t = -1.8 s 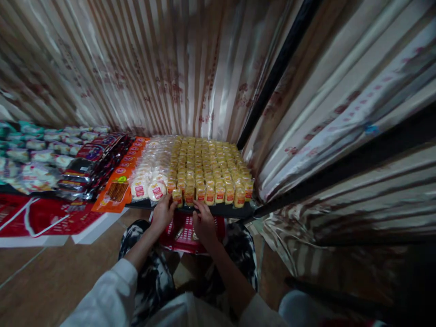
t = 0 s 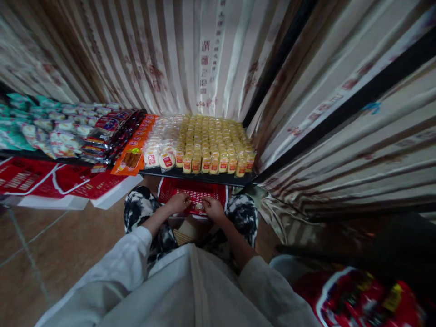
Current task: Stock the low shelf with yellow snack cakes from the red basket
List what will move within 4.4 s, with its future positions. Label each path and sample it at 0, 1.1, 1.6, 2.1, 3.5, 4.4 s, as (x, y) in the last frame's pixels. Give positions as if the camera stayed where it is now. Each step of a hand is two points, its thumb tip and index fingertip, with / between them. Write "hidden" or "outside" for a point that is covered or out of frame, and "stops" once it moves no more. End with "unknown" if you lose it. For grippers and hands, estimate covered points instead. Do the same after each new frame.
yellow wrapped snack cake: hidden hidden hidden hidden (180, 185) (180, 162)

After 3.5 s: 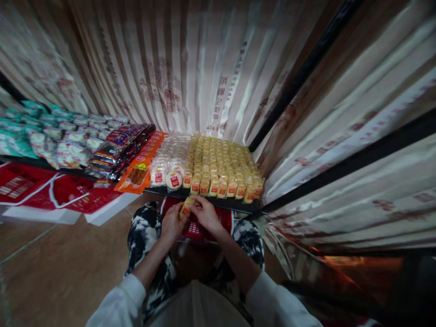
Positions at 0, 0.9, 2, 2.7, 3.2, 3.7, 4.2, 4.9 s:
yellow wrapped snack cake: (187, 208) (187, 182) stops
left hand: (186, 213)/(185, 204) (188, 187)/(184, 179) (185, 193)/(181, 184) unknown
right hand: (189, 205)/(189, 197) (199, 192)/(195, 189) (201, 211)/(196, 209) unknown

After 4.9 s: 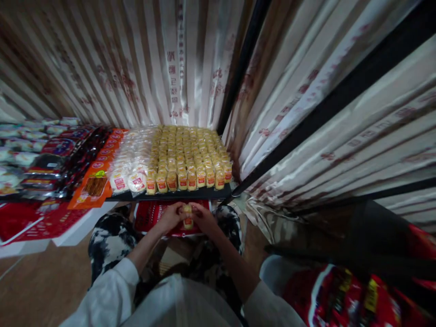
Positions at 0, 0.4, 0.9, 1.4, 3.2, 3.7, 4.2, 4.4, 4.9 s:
yellow wrapped snack cake: (187, 216) (200, 191) (222, 180) (231, 177) stops
yellow wrapped snack cake: hidden hidden hidden hidden hidden hidden (177, 210) (179, 213) (189, 215)
left hand: (190, 214)/(189, 209) (201, 194)/(201, 186) (223, 182)/(221, 173) (234, 179)/(234, 171) unknown
right hand: (189, 214)/(187, 205) (210, 208)/(207, 199) (219, 208)/(215, 198) (223, 211)/(218, 204) unknown

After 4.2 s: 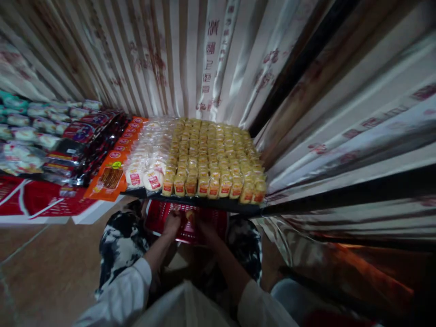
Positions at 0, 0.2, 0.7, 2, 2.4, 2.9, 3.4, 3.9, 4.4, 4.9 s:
yellow wrapped snack cake: (190, 215) (193, 220) (205, 228) (226, 190) stops
left hand: (182, 216)/(183, 214) (184, 217)/(185, 217) (203, 234)/(198, 231) (236, 203)/(236, 196) (233, 203)/(231, 193) (235, 210)/(237, 202) (234, 209)/(238, 200) (235, 213)/(243, 204) (241, 212)/(244, 206) (206, 212)/(215, 205)

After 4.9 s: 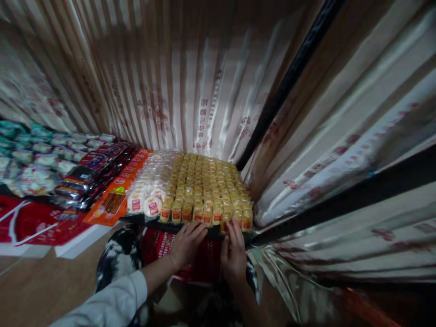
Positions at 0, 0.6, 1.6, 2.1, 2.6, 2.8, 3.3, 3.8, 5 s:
left hand: (199, 239)/(207, 232) (164, 228)/(169, 218) (168, 222)/(170, 212) (168, 222)/(173, 216) (168, 228)/(174, 220) (175, 236)/(184, 227) (185, 234)/(193, 223) (194, 234)/(200, 220) (212, 237)/(219, 224)
right hand: (227, 239)/(227, 222) (171, 207)/(166, 197) (167, 184)/(168, 179) (178, 210)/(174, 203) (187, 224)/(180, 214) (199, 231)/(194, 214) (205, 236)/(198, 217) (205, 235)/(202, 216) (229, 246)/(227, 226)

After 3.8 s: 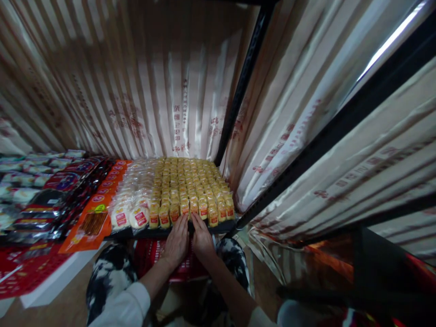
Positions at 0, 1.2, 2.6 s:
left hand: (185, 233)/(189, 218) (202, 230)/(207, 217) (214, 236)/(218, 224)
right hand: (196, 231)/(191, 213) (218, 234)/(213, 217) (223, 226)/(220, 211)

